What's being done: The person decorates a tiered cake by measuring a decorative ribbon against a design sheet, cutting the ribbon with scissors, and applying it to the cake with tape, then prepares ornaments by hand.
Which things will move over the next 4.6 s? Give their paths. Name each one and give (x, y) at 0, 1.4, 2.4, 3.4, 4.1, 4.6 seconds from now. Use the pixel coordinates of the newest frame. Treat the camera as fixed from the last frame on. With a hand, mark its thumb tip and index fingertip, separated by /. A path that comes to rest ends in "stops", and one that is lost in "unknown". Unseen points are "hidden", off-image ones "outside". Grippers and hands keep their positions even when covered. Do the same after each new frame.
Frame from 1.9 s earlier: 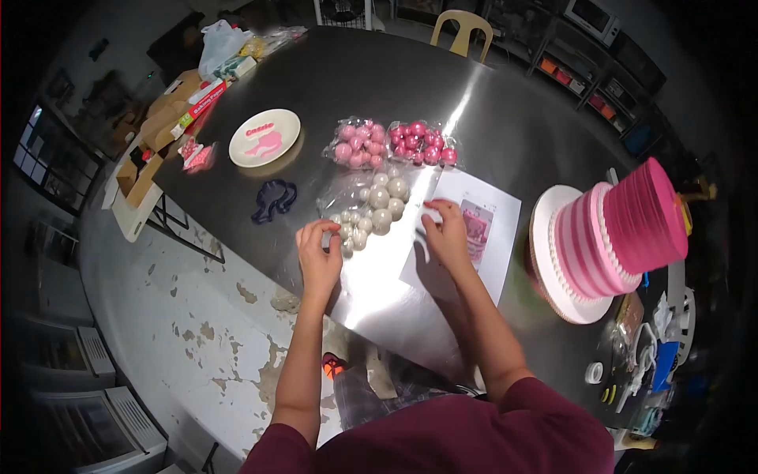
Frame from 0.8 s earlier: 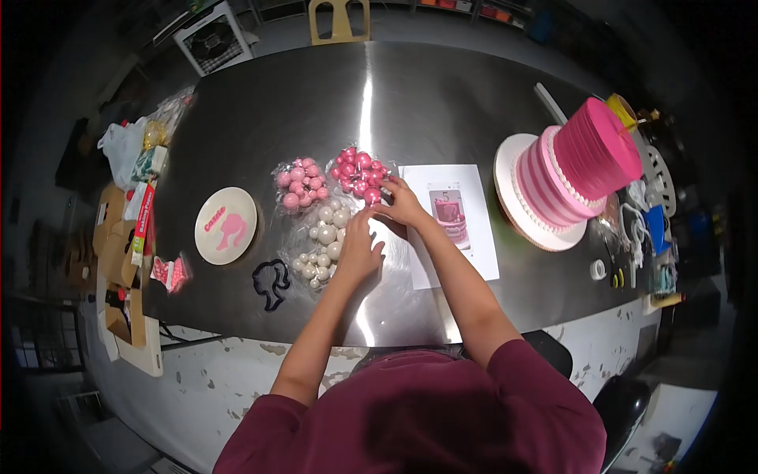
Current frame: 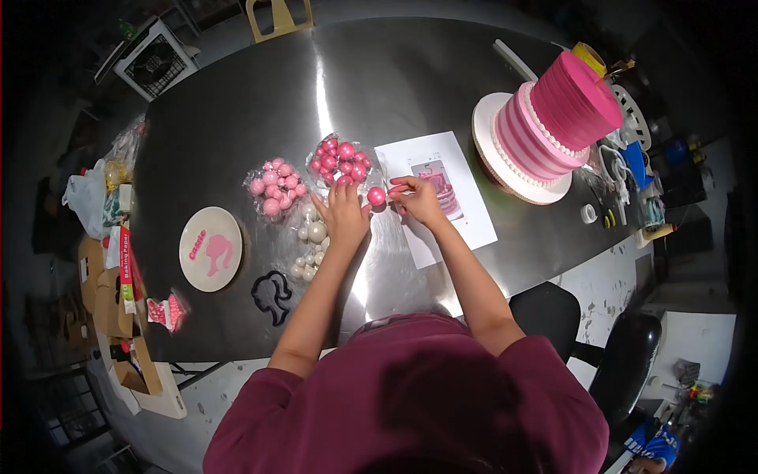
shiny pink ball on a stick: (377, 196) (443, 238) (516, 258) (493, 269) (422, 279) (454, 269)
left hand: (368, 209)/(355, 182) (427, 235)/(417, 210) (493, 252)/(476, 234) (475, 266)/(456, 242) (393, 273)/(392, 251) (443, 268)/(424, 245)
right hand: (392, 194)/(391, 184) (466, 246)/(460, 232) (513, 252)/(509, 250) (497, 261)/(491, 262) (459, 277)/(457, 273) (463, 281)/(458, 266)

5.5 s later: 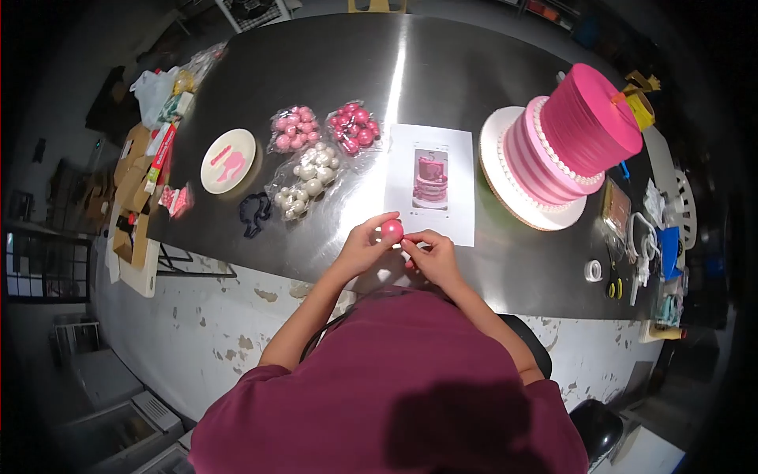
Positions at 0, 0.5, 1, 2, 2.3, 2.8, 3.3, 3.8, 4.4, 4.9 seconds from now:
shiny pink ball on a stick: (392, 230) (355, 216) (345, 210) (335, 205) (337, 211) (337, 205) (331, 205) (334, 211) (444, 40) (567, 15)
left hand: (394, 234)/(396, 215) (353, 218)/(349, 206) (344, 216)/(341, 199) (335, 212)/(334, 193) (337, 218)/(336, 199) (333, 209)/(337, 192) (320, 202)/(331, 192) (333, 208)/(336, 194) (436, 35)/(446, 13) (589, 26)/outside
right hand: (404, 243)/(402, 240) (360, 231)/(366, 226) (352, 225)/(356, 221) (349, 208)/(351, 211) (349, 216)/(353, 218) (350, 215)/(354, 213) (346, 209)/(346, 211) (360, 218)/(360, 213) (529, 250)/(528, 244) (566, 235)/(555, 227)

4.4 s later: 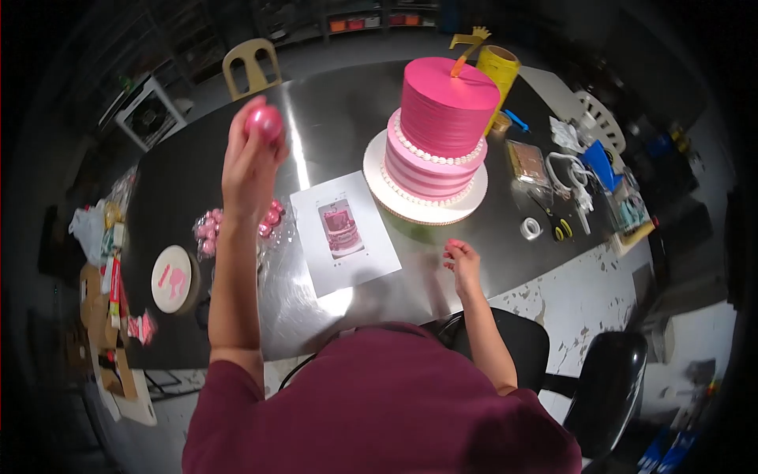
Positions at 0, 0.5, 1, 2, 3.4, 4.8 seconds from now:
shiny pink ball on a stick: (264, 123) (335, 44) (388, 27) (413, 30) (415, 35) (418, 35)
left hand: (253, 126)/(261, 98) (350, 42)/(325, 22) (407, 36)/(384, 9) (428, 36)/(407, 18) (430, 41)/(410, 19) (424, 38)/(413, 23)
right hand: (451, 245)/(448, 241) (482, 214)/(469, 212) (482, 209)/(470, 206) stops

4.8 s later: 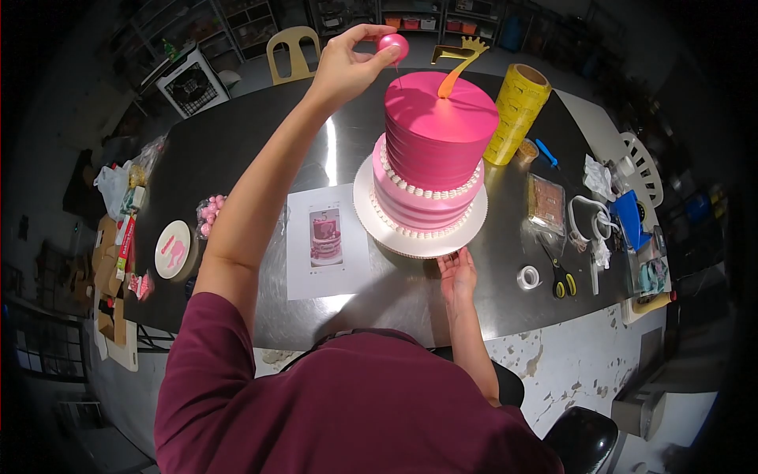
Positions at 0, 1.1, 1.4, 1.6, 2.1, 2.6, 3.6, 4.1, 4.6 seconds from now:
left hand: (397, 51)/(391, 32) (397, 50)/(391, 32) (398, 47)/(396, 31) (398, 48)/(402, 31) (396, 66)/(404, 33) (402, 69)/(408, 35) stops

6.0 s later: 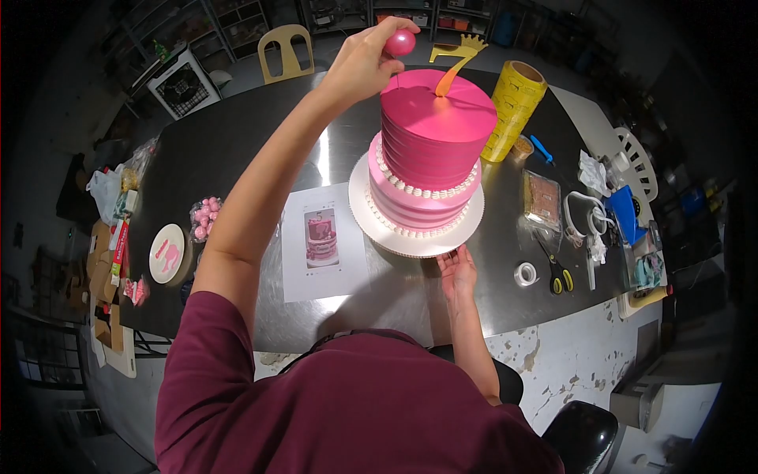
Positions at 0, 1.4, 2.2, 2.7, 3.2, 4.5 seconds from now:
shiny pink ball on a stick: (399, 41) (398, 45) (404, 47) (400, 46) (391, 40) (286, 264)
left hand: (406, 63)/(414, 30) (404, 68)/(412, 32) (406, 69)/(416, 34) (403, 65)/(412, 32) (401, 61)/(405, 27) (308, 262)/(290, 250)

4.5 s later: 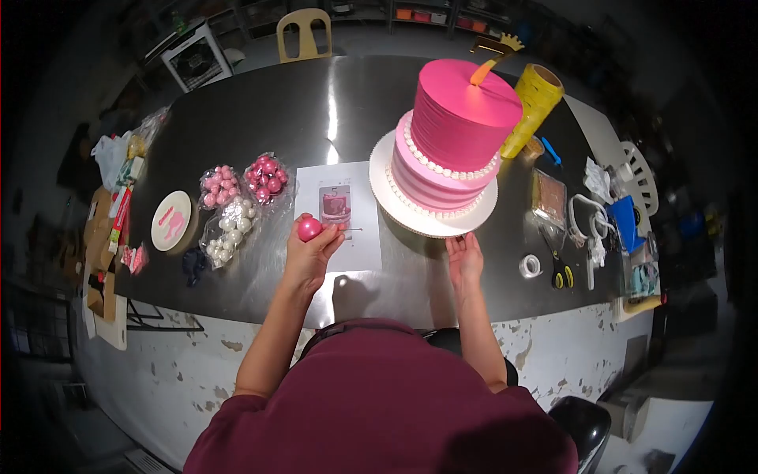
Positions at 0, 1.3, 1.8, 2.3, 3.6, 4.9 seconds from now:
shiny pink ball on a stick: (309, 229) (252, 256) (252, 272) (258, 264) (306, 293) (448, 306)
left hand: (333, 228)/(313, 215) (264, 254)/(261, 244) (241, 258)/(257, 262) (261, 268)/(265, 253) (311, 300)/(313, 287) (451, 315)/(455, 301)
right hand: (470, 232)/(462, 225) (335, 300)/(337, 292) (261, 274)/(266, 265) (264, 260)/(265, 258) (414, 294)/(414, 290) (601, 258)/(603, 259)

